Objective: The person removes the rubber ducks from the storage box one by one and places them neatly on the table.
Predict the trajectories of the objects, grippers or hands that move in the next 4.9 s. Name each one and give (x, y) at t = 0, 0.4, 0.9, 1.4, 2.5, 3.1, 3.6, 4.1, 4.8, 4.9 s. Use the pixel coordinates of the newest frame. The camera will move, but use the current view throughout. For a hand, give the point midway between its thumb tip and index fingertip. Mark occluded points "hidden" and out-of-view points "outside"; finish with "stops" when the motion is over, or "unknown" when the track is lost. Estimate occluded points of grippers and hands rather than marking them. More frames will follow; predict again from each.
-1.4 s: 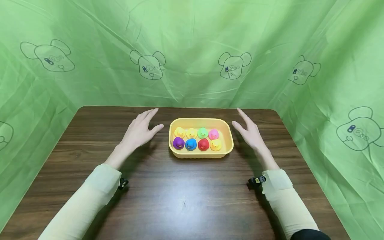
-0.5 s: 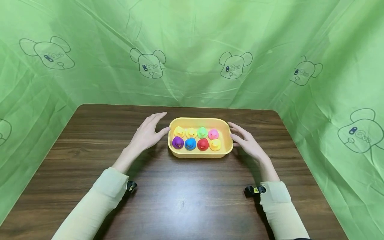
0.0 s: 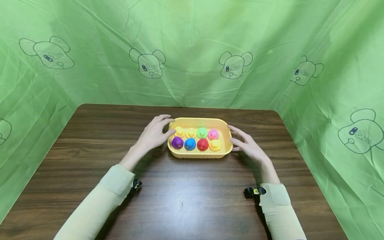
yellow rubber duck: (179, 133) (179, 133) (179, 133) (179, 133) (182, 132) (182, 130) (178, 126) (172, 124) (165, 124) (164, 124)
left hand: (174, 125) (179, 128) (181, 128) (182, 130) (181, 132) (183, 129) (179, 126) (173, 122) (165, 122) (164, 122)

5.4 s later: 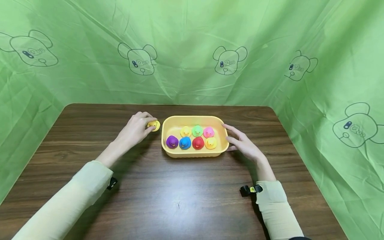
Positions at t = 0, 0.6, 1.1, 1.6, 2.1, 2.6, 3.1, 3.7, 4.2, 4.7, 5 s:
left hand: (154, 123) (154, 129) (153, 131) (153, 131) (153, 125) (164, 121) (176, 124) (186, 126) (187, 127) (187, 130) (187, 131)

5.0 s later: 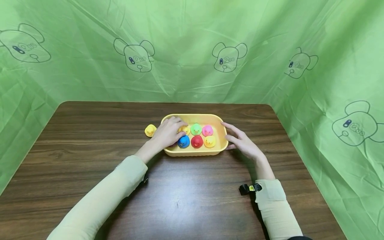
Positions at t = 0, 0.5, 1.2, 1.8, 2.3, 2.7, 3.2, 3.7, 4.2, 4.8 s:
yellow rubber duck: (185, 130) (185, 130) (185, 129) (183, 128) (175, 125) (169, 123) (157, 121) (145, 122) (137, 127) (137, 129)
left hand: (186, 130) (186, 130) (185, 128) (183, 126) (175, 124) (169, 122) (157, 119) (143, 121) (135, 125) (134, 128)

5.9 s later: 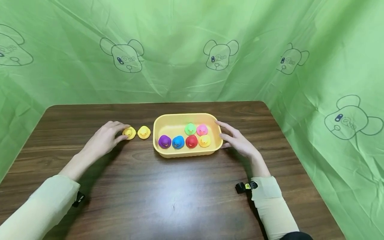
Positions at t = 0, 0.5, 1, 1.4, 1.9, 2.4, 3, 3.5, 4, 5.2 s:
left hand: (126, 132) (138, 124) (161, 119) (178, 120) (189, 123) (193, 125) (193, 128) (193, 129) (193, 129) (189, 126)

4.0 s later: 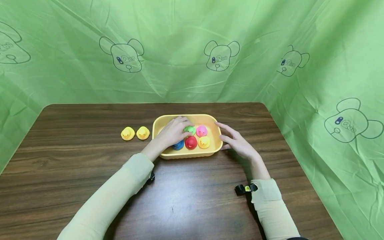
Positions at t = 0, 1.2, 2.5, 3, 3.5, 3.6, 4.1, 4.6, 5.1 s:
green rubber duck: (190, 130) (186, 127) (157, 122) (140, 121) (125, 124) (122, 125) (112, 128) (110, 132) (110, 135)
left hand: (192, 130) (188, 127) (158, 123) (139, 122) (123, 125) (120, 126) (110, 129) (107, 132) (108, 135)

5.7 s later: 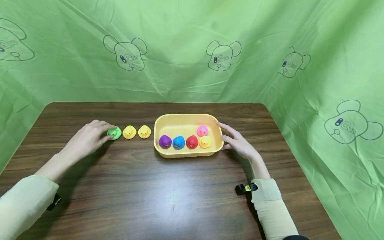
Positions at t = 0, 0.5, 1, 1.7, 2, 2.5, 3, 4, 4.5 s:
left hand: (111, 134) (111, 134) (117, 127) (148, 117) (168, 114) (192, 119) (200, 122) (203, 125) (204, 127)

